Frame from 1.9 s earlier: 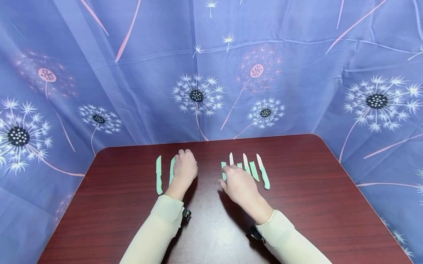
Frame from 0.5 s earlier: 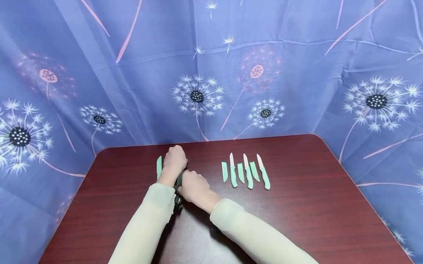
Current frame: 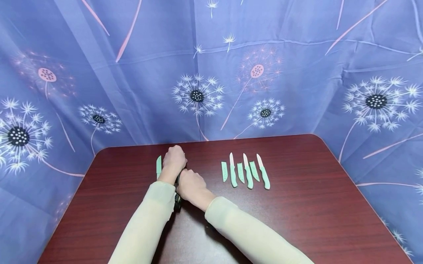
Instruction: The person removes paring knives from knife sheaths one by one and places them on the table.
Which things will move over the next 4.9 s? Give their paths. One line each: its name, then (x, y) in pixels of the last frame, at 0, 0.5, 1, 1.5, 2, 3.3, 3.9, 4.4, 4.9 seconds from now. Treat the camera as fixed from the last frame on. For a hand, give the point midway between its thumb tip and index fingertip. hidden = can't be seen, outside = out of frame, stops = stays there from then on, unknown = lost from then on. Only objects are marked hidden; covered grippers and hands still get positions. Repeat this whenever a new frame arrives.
mint green paring knife: hidden hidden (186, 167) (193, 163) (204, 164) (222, 178) stops
mint green knife sheath: hidden hidden (184, 162) (189, 159) (197, 161) (209, 177) stops
left hand: (186, 158) (189, 159) (184, 150) (190, 150) (194, 157) (211, 177) stops
right hand: (184, 181) (187, 181) (193, 178) (204, 175) (216, 171) (233, 179) stops

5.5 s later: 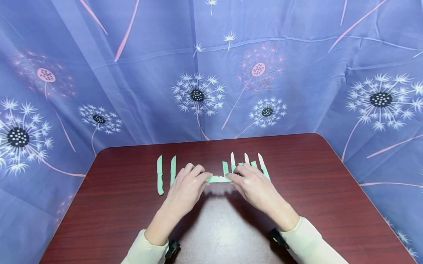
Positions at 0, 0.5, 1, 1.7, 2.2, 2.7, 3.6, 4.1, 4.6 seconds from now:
mint green paring knife: (225, 179) (225, 179) (226, 179) (226, 178) (227, 177) (228, 177) (233, 175) (232, 171) (225, 171)
mint green knife sheath: (209, 179) (209, 179) (208, 179) (207, 178) (207, 177) (205, 176) (201, 174) (199, 172) (198, 169)
left hand: (212, 179) (211, 179) (211, 179) (210, 179) (209, 178) (207, 177) (203, 175) (200, 173) (199, 171)
right hand: (231, 179) (231, 180) (231, 179) (232, 179) (233, 178) (233, 178) (237, 176) (239, 176) (232, 178)

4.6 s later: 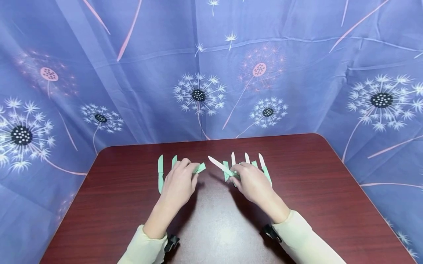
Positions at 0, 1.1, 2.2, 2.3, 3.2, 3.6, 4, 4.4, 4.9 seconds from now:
mint green paring knife: (226, 170) (214, 166) (211, 163) (212, 162) (215, 160) (218, 171) stops
mint green knife sheath: (199, 169) (203, 166) (207, 165) (207, 166) (208, 166) (207, 171) stops
left hand: (200, 170) (205, 165) (209, 166) (209, 166) (211, 168) (205, 165) (191, 157) (178, 155) (177, 158)
right hand: (233, 177) (218, 171) (217, 169) (217, 170) (219, 172) (216, 170) (205, 174) (190, 183) (172, 187)

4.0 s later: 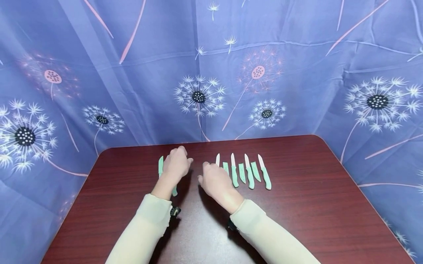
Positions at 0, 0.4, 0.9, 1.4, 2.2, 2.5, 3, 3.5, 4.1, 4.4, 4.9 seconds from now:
mint green paring knife: (174, 191) (174, 191) (175, 174) (175, 174) (176, 173) (175, 172) (177, 171) (187, 167) (210, 165) (217, 169) (226, 175)
mint green knife sheath: (175, 165) (175, 165) (175, 165) (175, 165) (174, 167) (173, 167) (174, 164) (178, 160) (189, 158) (194, 164) (203, 174)
left hand: (191, 158) (179, 156) (177, 159) (178, 162) (177, 162) (177, 162) (177, 157) (180, 152) (191, 160) (199, 166) (207, 176)
right hand: (205, 175) (190, 183) (173, 188) (174, 186) (178, 183) (178, 184) (180, 183) (191, 177) (210, 168) (219, 169) (228, 177)

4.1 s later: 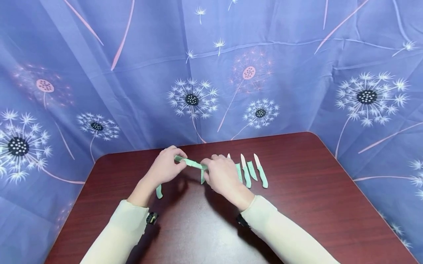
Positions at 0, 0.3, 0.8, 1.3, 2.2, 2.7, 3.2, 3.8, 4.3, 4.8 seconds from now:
mint green paring knife: (193, 164) (200, 167) (210, 175) (218, 180) (220, 183) stops
mint green knife sheath: (184, 161) (190, 166) (199, 175) (205, 181) stops
left hand: (187, 162) (194, 168) (202, 177) (208, 182) stops
right hand: (206, 169) (214, 170) (224, 177) (229, 181) stops

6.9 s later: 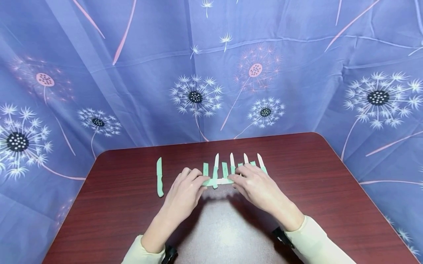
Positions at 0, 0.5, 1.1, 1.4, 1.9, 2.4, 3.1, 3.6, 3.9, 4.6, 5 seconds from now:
mint green paring knife: (227, 181) (228, 181) (229, 181) (229, 180) (230, 180) (231, 180) (233, 178) (236, 175) (237, 174) (224, 170) (209, 167)
mint green knife sheath: (208, 183) (207, 183) (207, 183) (207, 183) (206, 182) (206, 182) (205, 180) (201, 178) (200, 178) (193, 173) (186, 168)
left hand: (209, 183) (209, 183) (208, 184) (208, 183) (208, 183) (207, 183) (204, 182) (202, 180) (201, 179) (195, 176) (188, 171)
right hand: (233, 182) (234, 182) (234, 182) (235, 182) (235, 181) (236, 180) (239, 178) (241, 176) (242, 175) (230, 174) (213, 173)

